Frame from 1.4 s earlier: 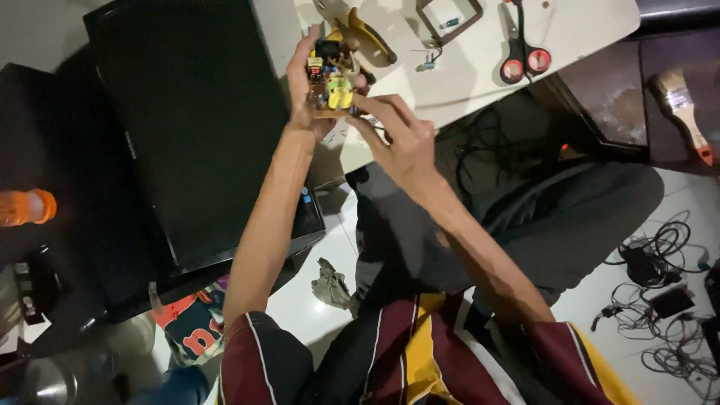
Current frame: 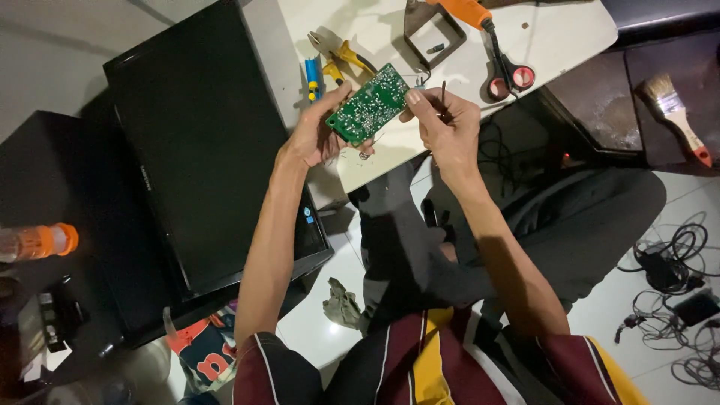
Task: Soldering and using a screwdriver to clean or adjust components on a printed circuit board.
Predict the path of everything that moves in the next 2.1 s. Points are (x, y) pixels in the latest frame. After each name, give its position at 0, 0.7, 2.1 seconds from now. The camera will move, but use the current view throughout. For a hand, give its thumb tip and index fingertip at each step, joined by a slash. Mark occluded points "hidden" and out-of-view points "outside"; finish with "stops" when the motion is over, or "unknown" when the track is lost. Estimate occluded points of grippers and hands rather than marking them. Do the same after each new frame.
green printed circuit board with yellow components and a short cable: (369, 106) (362, 145) (368, 144)
left hand: (342, 89)/(356, 98) (337, 131)/(351, 129) (354, 177)/(381, 126)
right hand: (411, 90)/(402, 107) (401, 120)/(397, 133) (408, 132)/(389, 117)

